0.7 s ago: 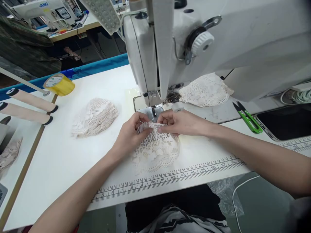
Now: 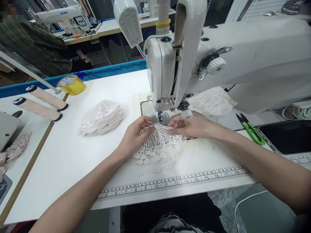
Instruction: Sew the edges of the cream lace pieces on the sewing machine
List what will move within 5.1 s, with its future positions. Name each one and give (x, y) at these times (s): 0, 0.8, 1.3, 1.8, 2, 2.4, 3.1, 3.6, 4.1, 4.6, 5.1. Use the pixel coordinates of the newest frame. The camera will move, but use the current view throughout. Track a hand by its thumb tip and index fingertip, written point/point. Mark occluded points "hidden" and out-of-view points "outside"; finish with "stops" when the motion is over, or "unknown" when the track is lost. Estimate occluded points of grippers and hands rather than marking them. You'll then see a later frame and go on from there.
cream lace piece: (158, 149) (156, 143) (155, 136) (145, 153) (129, 170) (96, 115) (107, 115) (103, 117) stops
cream lace piece: (212, 102) (212, 102) (212, 102) (212, 102) (212, 102) (212, 102) (212, 102) (212, 102) (196, 124) (174, 157) (172, 153)
left hand: (154, 127)/(155, 122) (146, 134)/(151, 141) (143, 124)/(143, 120) (144, 133)/(141, 136) (118, 154)/(118, 156) (84, 97)/(87, 101) (84, 109)/(87, 105) (105, 121)/(103, 103) (167, 134)/(160, 145) (169, 134)/(169, 135) (163, 131)/(161, 133)
right hand: (167, 134)/(172, 134) (168, 130)/(168, 130) (168, 130)/(165, 131) (155, 138)/(159, 141) (135, 153)/(139, 155) (98, 97)/(103, 100) (116, 102)/(118, 101) (200, 123)/(195, 124) (179, 138)/(182, 143) (170, 143)/(167, 134) (168, 133)/(168, 133)

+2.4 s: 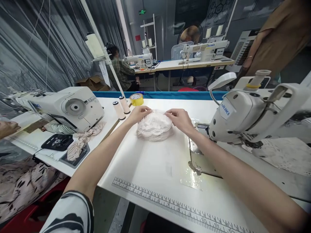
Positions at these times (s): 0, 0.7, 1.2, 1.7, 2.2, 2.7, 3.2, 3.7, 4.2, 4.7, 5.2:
cream lace piece: (287, 154) (287, 154) (287, 154) (268, 168) (238, 192) (237, 187) (235, 184) (239, 186) (238, 186) (240, 187) (242, 202)
left hand: (153, 110)/(151, 113) (145, 118)/(147, 115) (164, 132)/(171, 118) (229, 165)/(215, 174) (230, 167)/(227, 168) (222, 161)/(219, 162) (217, 163)/(220, 167) (220, 164)/(221, 168) (221, 164)/(224, 168) (219, 167)/(233, 163) (241, 194)/(241, 199)
right hand: (165, 113)/(164, 116) (171, 119)/(170, 119) (272, 171)/(262, 170) (241, 177)/(244, 184) (232, 177)/(224, 166) (227, 165)/(226, 165) (231, 168)/(227, 163) (234, 168)/(231, 162) (233, 169)/(228, 164) (241, 181)/(232, 187) (254, 189)/(252, 196)

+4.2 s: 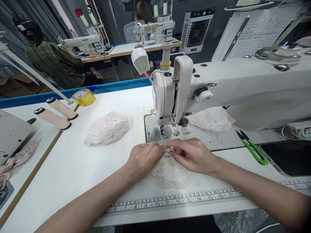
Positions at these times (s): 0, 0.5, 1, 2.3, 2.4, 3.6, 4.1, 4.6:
cream lace piece: (170, 168) (170, 169) (168, 186) (172, 151) (172, 151) (172, 149) (167, 141) (170, 139)
left hand: (162, 149)/(164, 152) (160, 153)/(169, 146) (175, 173)/(175, 178) (165, 153)/(167, 140) (165, 151)/(167, 139) (165, 149)/(166, 136) (169, 170)/(162, 161) (164, 146)/(166, 140)
right hand: (172, 150)/(166, 147) (176, 159)/(169, 169) (179, 167)/(178, 174) (170, 141)/(168, 133) (170, 141)/(168, 133) (170, 136)/(169, 130) (177, 161)/(180, 161) (176, 142)/(170, 145)

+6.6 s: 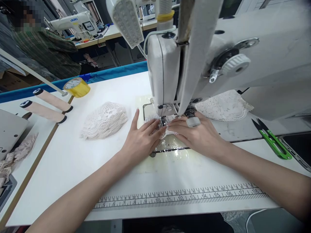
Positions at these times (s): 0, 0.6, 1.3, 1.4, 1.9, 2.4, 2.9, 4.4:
cream lace piece: (165, 126) (166, 125) (163, 126) (163, 125) (162, 121) (161, 120) (161, 119) (162, 135)
left hand: (161, 136)/(167, 129) (163, 128)/(163, 137) (169, 151)/(169, 135) (169, 149)/(168, 133) (166, 144)/(169, 132) (165, 143)/(168, 132) (167, 141)/(168, 130) (163, 135)/(161, 126)
right hand: (176, 127)/(171, 129) (172, 126)/(171, 131) (178, 133)/(171, 134) (179, 130)/(171, 132) (174, 131)/(168, 128) (174, 133)/(169, 130) (174, 131)/(170, 129) (173, 135)/(172, 133)

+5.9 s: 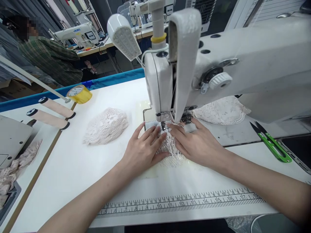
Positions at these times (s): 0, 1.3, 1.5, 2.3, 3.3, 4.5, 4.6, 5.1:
cream lace piece: (171, 141) (167, 139) (167, 138) (163, 133) (160, 123) (163, 163) (165, 163) (175, 164)
left hand: (169, 152)/(168, 134) (162, 150)/(168, 140) (161, 147)/(166, 137) (162, 149)/(166, 142) (164, 145)/(163, 134) (159, 147)/(155, 142) (156, 143)/(153, 139) (159, 146)/(161, 150)
right hand: (177, 137)/(172, 135) (177, 143)/(170, 144) (177, 140)/(169, 142) (176, 139)/(167, 140) (178, 137)/(166, 136) (174, 153)/(168, 164) (177, 152)/(174, 166) (172, 146)/(167, 140)

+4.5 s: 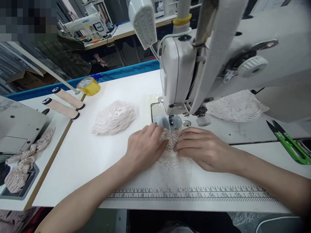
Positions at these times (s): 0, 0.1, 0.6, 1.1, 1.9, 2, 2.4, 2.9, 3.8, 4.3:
cream lace piece: (171, 155) (173, 156) (183, 157) (180, 163) (187, 167) (188, 168) (193, 169) (193, 158) (189, 147) (186, 142)
left hand: (167, 140)/(163, 135) (164, 136)/(160, 133) (168, 139)/(170, 143) (167, 139)/(171, 142) (172, 143)/(177, 142) (173, 144)/(177, 146) (171, 145)/(171, 144) (175, 144)/(181, 137) (173, 140)/(177, 130) (174, 139)/(176, 128)
right hand: (183, 146)/(176, 157) (186, 146)/(181, 159) (180, 139)/(175, 134) (183, 143)/(177, 139) (193, 154)/(183, 157) (195, 157)/(185, 160) (179, 138)/(177, 142) (183, 128)/(181, 126) (180, 128)/(180, 122) (181, 127)/(179, 120)

